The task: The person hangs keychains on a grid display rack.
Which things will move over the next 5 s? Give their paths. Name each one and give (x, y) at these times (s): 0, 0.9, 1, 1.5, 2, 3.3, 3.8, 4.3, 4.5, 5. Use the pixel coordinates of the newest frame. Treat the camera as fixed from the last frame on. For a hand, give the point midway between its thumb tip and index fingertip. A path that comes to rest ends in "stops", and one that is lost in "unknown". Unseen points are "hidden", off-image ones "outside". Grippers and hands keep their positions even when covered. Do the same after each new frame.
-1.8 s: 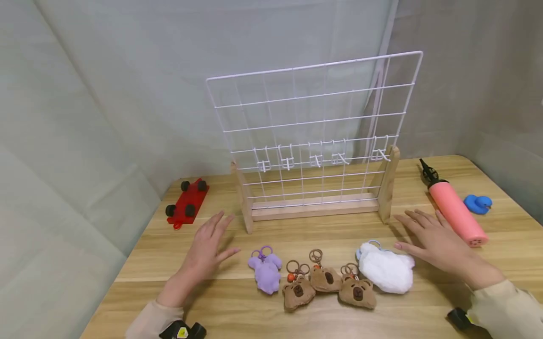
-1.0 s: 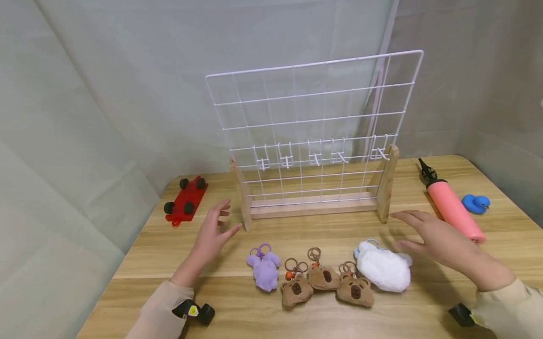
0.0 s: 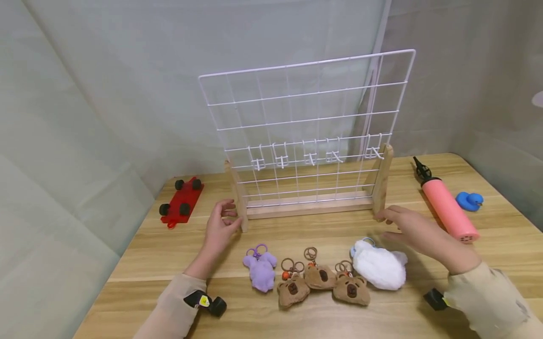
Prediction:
white plush keychain: (379, 266) (379, 266) (379, 266) (379, 266) (378, 266) (378, 267) (379, 267) (379, 266) (379, 262) (382, 247)
right hand: (371, 229) (360, 241) (360, 241) (359, 243) (361, 243) (366, 239) (369, 237) (375, 232) (378, 228) (386, 221)

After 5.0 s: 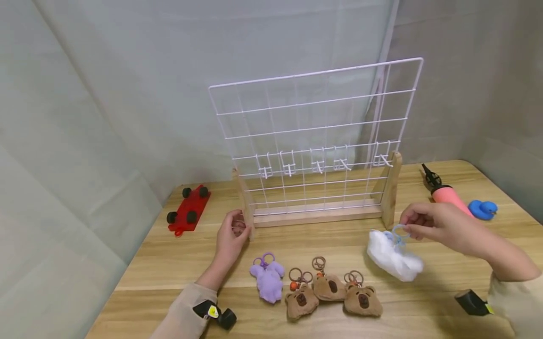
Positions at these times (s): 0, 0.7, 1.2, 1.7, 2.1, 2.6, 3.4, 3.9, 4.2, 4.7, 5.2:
white plush keychain: (394, 256) (395, 234) (392, 225) (387, 207) (385, 194) stops
right hand: (397, 229) (400, 209) (396, 196) (391, 175) (389, 166) (385, 166) (390, 164) (395, 164) (393, 172) (390, 196) (377, 224)

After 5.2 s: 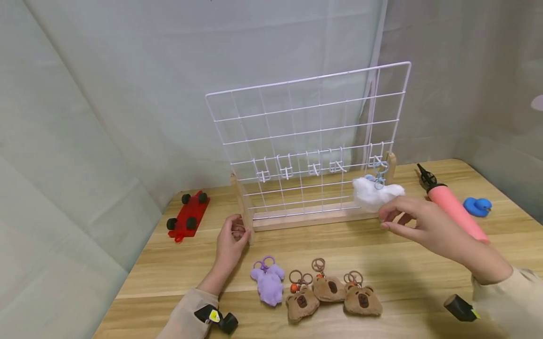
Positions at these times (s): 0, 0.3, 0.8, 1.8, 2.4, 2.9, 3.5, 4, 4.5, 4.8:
right hand: (373, 223) (364, 235) (355, 251) (347, 275) (347, 278) (351, 279) (352, 279) (357, 275) (361, 264) (363, 260)

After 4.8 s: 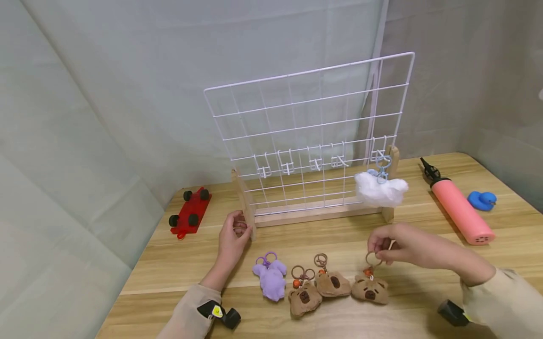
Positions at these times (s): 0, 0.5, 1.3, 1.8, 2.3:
brown bear keychain: (370, 291) (372, 270) (368, 238) (362, 219) (349, 205)
right hand: (366, 256) (367, 239) (365, 208) (361, 189) (351, 172)

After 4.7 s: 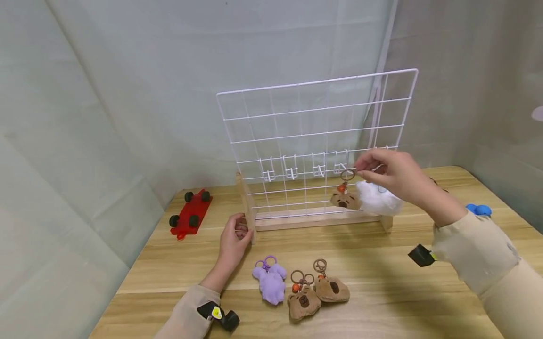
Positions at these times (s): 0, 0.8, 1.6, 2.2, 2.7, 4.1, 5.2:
right hand: (349, 172) (350, 191) (339, 226) (326, 244) (319, 252) (309, 268) (311, 267)

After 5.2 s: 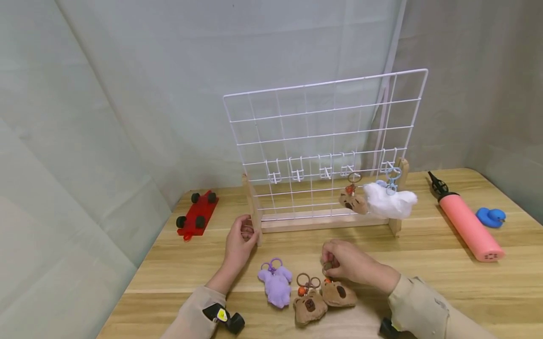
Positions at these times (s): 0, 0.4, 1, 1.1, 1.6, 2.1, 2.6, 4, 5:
brown bear keychain: (339, 295) (338, 294) (339, 294) (339, 295) (340, 295) (335, 271) (335, 263) (333, 211) hidden
right hand: (317, 270) (317, 271) (321, 272) (322, 270) (326, 260) (329, 249) (330, 240) (326, 183) unknown

